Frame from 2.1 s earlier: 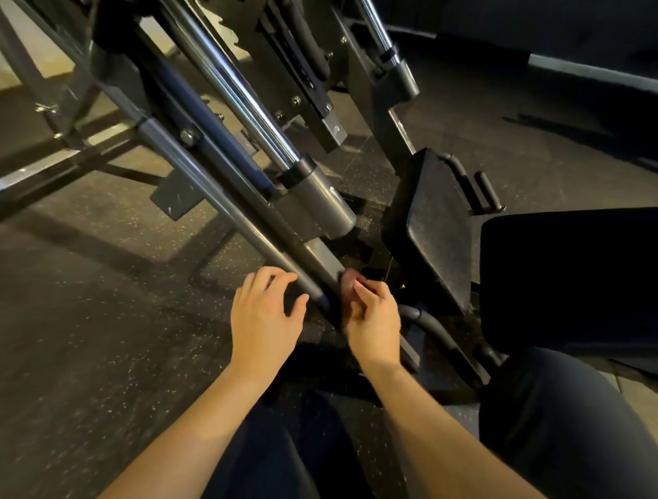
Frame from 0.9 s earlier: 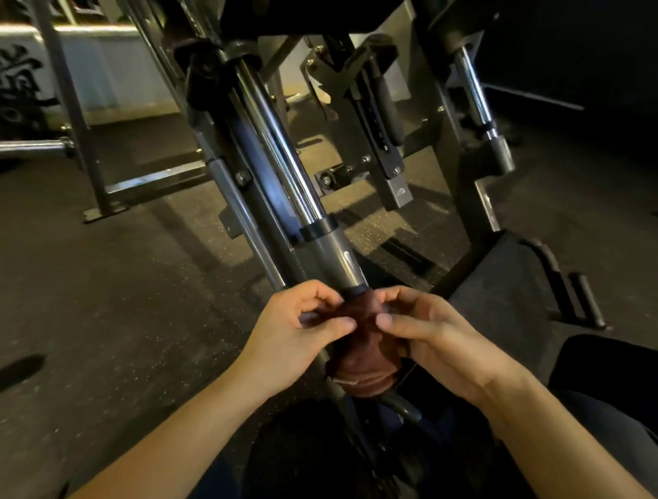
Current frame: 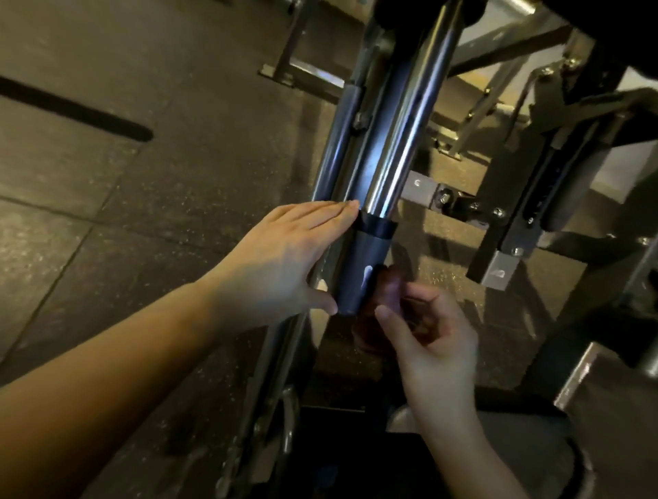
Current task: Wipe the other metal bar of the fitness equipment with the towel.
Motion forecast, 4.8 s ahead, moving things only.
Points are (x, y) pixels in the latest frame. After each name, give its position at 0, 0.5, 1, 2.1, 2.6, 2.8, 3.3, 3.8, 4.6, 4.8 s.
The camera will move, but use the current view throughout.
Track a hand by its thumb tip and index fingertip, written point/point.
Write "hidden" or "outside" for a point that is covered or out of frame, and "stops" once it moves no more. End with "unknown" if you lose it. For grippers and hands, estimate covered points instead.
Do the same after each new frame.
dark red towel: (381, 309) (395, 285) (398, 255) (368, 311) (373, 273) (348, 294) (326, 284) (360, 259) (371, 362) (381, 380)
left hand: (341, 305)/(360, 192) (349, 300)/(342, 248) (347, 305)/(335, 251) (348, 307)/(335, 261) (325, 309)/(339, 272) (312, 304)/(335, 274) (293, 291)/(312, 272) (299, 288)/(308, 281) (375, 337)/(369, 308) (381, 349)/(378, 336)
right hand: (385, 312)/(394, 290) (391, 277)/(408, 261) (395, 266)/(405, 247) (370, 340)/(364, 303) (375, 295)/(369, 261) (348, 323)/(341, 293) (343, 291)/(329, 262) (381, 240)/(384, 205) (382, 335)/(383, 296) (415, 353)/(384, 298)

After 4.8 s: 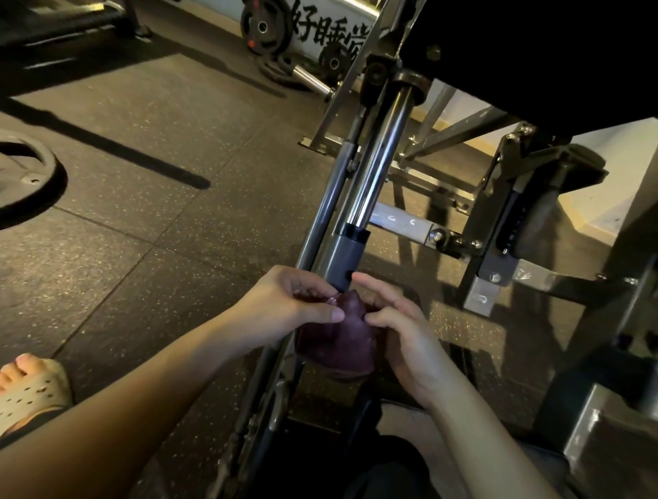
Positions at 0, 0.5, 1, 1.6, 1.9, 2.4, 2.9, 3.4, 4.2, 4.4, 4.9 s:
dark red towel: (340, 339) (351, 343) (428, 353) (476, 368) (488, 374) (494, 382) (530, 415) (518, 401) (529, 409) (531, 423) (457, 367)
left hand: (342, 313)/(341, 304) (364, 304)/(361, 300) (413, 321)/(416, 312) (469, 347)/(440, 329) (465, 391)/(484, 377) (460, 290)/(463, 298) (503, 301)/(484, 281) (484, 375)/(456, 375) (491, 388)/(507, 373) (498, 387)/(512, 377) (460, 363)/(457, 355)
right hand: (367, 319)/(349, 279) (384, 339)/(372, 328) (461, 358)/(443, 338) (494, 350)/(483, 346) (514, 364)/(494, 357) (555, 355)/(559, 377) (595, 398)/(616, 422) (563, 355)/(544, 347) (580, 387)/(582, 396) (609, 416)/(571, 353) (462, 344)/(473, 356)

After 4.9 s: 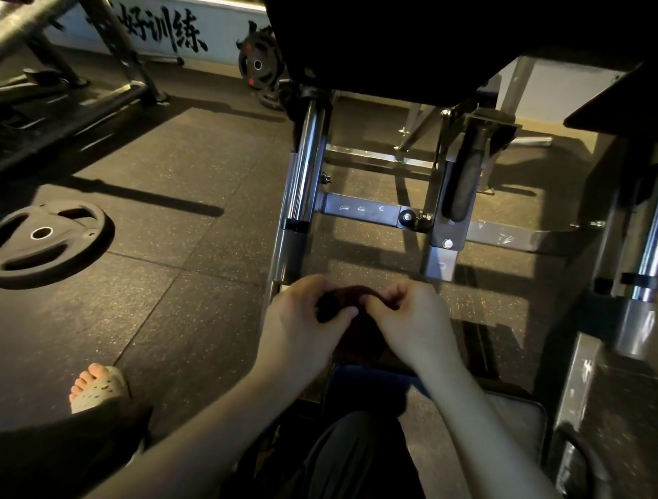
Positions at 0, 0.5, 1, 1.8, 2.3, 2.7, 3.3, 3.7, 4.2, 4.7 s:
dark red towel: (355, 312) (368, 295) (361, 249) (339, 213) (330, 205) (374, 207) (345, 201) (370, 211) (382, 222) (376, 260)
left hand: (352, 307)/(345, 300) (353, 302)/(359, 281) (343, 241)/(345, 235) (321, 208)/(299, 154) stops
right hand: (364, 295)/(373, 302) (382, 289)/(377, 281) (376, 242)/(376, 236) (341, 208)/(348, 201) (332, 204)/(337, 197) (373, 207)/(383, 201) (346, 203)/(352, 196) (374, 204)/(382, 200) (388, 217)/(397, 209) (381, 253)/(388, 244)

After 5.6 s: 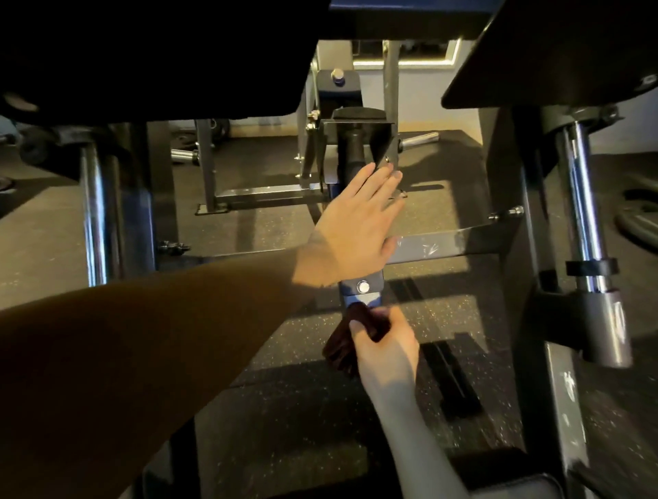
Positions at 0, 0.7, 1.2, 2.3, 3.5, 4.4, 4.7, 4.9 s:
dark red towel: (347, 337) (360, 326) (342, 343) (361, 377) (396, 251) (396, 252) (444, 244) (406, 262)
left hand: (397, 237)/(396, 199) (388, 228)/(388, 203) (387, 229)/(387, 206) (384, 232)/(381, 212) (388, 231)/(381, 214) (386, 229)/(382, 211) (387, 229)/(380, 215) (387, 229)/(378, 216)
right hand: (357, 319)/(367, 310) (369, 310)/(384, 305) (347, 328)/(359, 325) (357, 364)/(366, 354) (400, 247)/(404, 241) (401, 247)/(403, 240) (452, 249)/(458, 240) (414, 254)/(415, 248)

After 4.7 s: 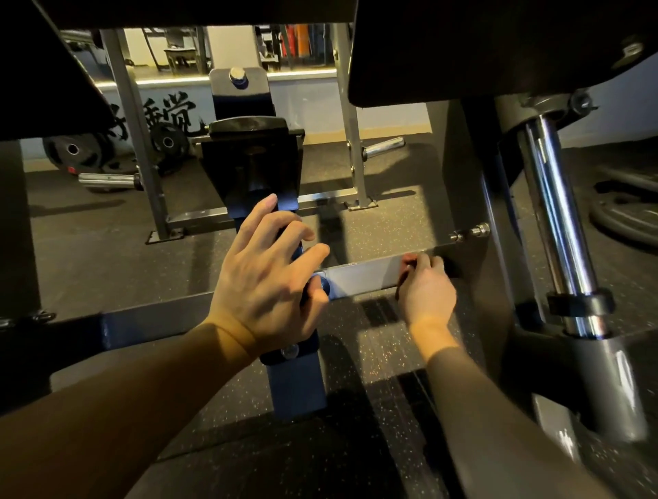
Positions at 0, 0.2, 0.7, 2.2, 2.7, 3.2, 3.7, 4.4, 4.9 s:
dark red towel: (406, 269) (362, 295) (385, 261) (409, 290) (374, 306) (341, 321) (389, 394) hidden hidden
left hand: (313, 272)/(307, 251) (312, 272)/(305, 253) (312, 270)/(304, 262) (312, 272)/(303, 265) (313, 273)/(302, 266) (312, 274)/(301, 261) (315, 325)/(307, 294) unknown
right hand: (416, 273)/(422, 262) (369, 285)/(372, 277) (382, 264)/(394, 259) (409, 290)/(423, 293) (383, 299)/(397, 300) (345, 319)/(343, 304) (399, 382)/(410, 370) unknown

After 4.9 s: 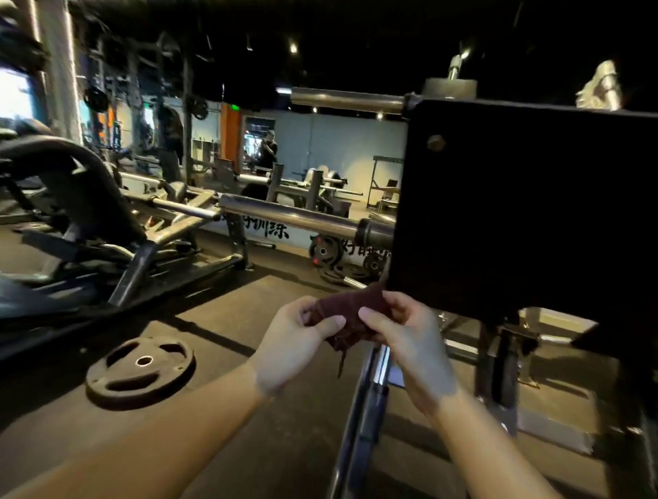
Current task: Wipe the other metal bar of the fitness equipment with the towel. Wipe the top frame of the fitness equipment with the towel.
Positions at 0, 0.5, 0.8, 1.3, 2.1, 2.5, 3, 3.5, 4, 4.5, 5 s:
dark red towel: (350, 315) (255, 182) (260, 64) (309, 39) (364, 92) (322, 87) (313, 88) (321, 88) (336, 89) (348, 88) (340, 86)
left hand: (343, 316)/(341, 309) (249, 185)/(250, 182) (252, 60)/(251, 64) (303, 33)/(304, 45) (310, 82)/(315, 82) (307, 87)/(314, 88) (297, 85)/(306, 89) stops
right hand: (354, 307)/(369, 289) (266, 180)/(277, 169) (278, 72)/(278, 51) (325, 29)/(332, 22) (363, 84)/(370, 83) (323, 81)/(326, 82) (314, 83)/(318, 85) (320, 84)/(325, 86) (335, 86)/(341, 87) (346, 85)/(352, 87) (336, 86)/(343, 86)

